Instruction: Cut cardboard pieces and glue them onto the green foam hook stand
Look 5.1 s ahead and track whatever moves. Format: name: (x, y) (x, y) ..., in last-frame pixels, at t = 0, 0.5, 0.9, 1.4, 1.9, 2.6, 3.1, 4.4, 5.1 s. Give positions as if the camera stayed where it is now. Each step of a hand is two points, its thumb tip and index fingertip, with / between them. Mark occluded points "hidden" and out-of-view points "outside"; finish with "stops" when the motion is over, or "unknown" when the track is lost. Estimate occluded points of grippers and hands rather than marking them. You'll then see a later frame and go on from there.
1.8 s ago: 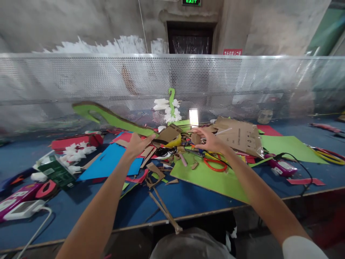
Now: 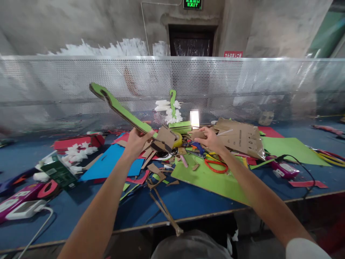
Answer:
green foam hook on cardboard base: (132, 119) (133, 119) (138, 117) (143, 117) (143, 118) (142, 119) (140, 123) (138, 126) (131, 122)
small rounded cardboard piece: (197, 135) (196, 136) (185, 143) (174, 147) (172, 148) (171, 148) (189, 132) (187, 142) (194, 157)
left hand: (155, 131)/(151, 126) (156, 131)/(153, 127) (158, 131)/(155, 125) (164, 132)/(160, 128) (164, 132)/(161, 128) (162, 132)/(161, 129) (158, 137)/(160, 129) (159, 139)/(159, 137) (150, 132)/(145, 129)
right hand: (194, 139)/(196, 133) (195, 135)/(195, 134) (188, 141)/(189, 138) (175, 147)/(177, 141) (173, 147)/(176, 142) (173, 147)/(177, 142) (191, 134)/(192, 131) (183, 149)/(182, 135) (194, 171)/(191, 160)

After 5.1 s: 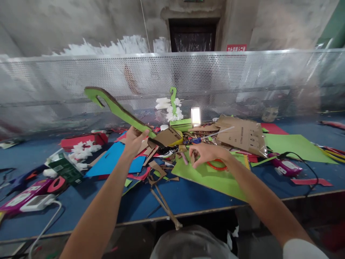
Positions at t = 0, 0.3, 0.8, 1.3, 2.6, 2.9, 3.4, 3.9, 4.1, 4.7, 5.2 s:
small rounded cardboard piece: (195, 155) (194, 163) stops
blue hot glue gun: (197, 140) (197, 140) (197, 140) (197, 140) (197, 140) (197, 139) (202, 125) (209, 120) (207, 122) (205, 123) (204, 124)
left hand: (150, 130)/(145, 127) (152, 131)/(147, 127) (150, 131)/(146, 126) (147, 128)/(142, 124) (154, 130)/(152, 126) (151, 131)/(149, 129) (153, 132)/(151, 130) (158, 136)/(154, 132) (158, 135)/(155, 132) (159, 135)/(157, 132) (157, 134)/(154, 131)
right hand: (194, 168)/(191, 157) (196, 173)/(194, 162) (201, 145)/(205, 145) (185, 154)/(181, 149) (198, 138)/(205, 140) (193, 145)/(203, 148) (197, 134)/(200, 134) (202, 137)/(201, 139) (200, 137)/(203, 144) (201, 135)/(201, 142) (199, 136)/(202, 144)

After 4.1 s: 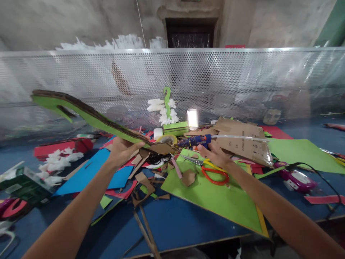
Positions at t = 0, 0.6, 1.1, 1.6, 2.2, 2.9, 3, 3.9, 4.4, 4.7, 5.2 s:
green foam hook on cardboard base: (102, 124) (110, 123) (111, 124) (115, 125) (116, 124) (113, 124) (114, 124) (119, 125) (126, 128) stops

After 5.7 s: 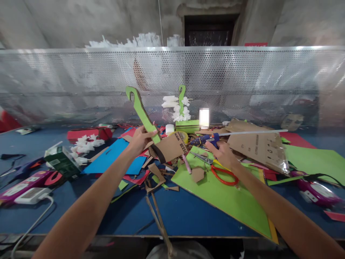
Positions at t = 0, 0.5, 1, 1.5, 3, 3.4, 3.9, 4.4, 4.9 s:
left hand: (160, 132)/(155, 130) (162, 134)/(159, 132) (163, 136)/(161, 134) (162, 136)/(160, 134) (159, 135)/(157, 134) (157, 134)/(155, 133) (158, 134)/(156, 133) stops

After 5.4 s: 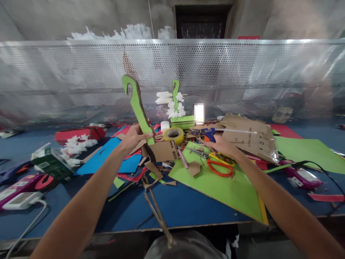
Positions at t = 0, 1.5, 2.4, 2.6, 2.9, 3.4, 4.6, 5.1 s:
green foam hook on cardboard base: (141, 117) (140, 115) (140, 114) (140, 113) (138, 113) (133, 115) hidden (142, 144)
small rounded cardboard piece: (194, 169) (187, 145) (181, 141) (180, 141) (180, 141) (180, 140) (186, 136) (187, 134)
right hand: (204, 143)/(212, 145) (189, 143)/(186, 139) (182, 143)/(179, 136) (182, 144)/(179, 136) (181, 149)/(179, 135) (182, 150)/(181, 133) (186, 145)/(187, 129) (186, 145)/(187, 129)

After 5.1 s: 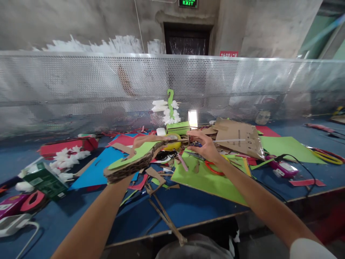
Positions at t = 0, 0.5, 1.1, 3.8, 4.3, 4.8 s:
green foam hook on cardboard base: (146, 150) (141, 145) (134, 138) hidden (143, 123) (145, 126)

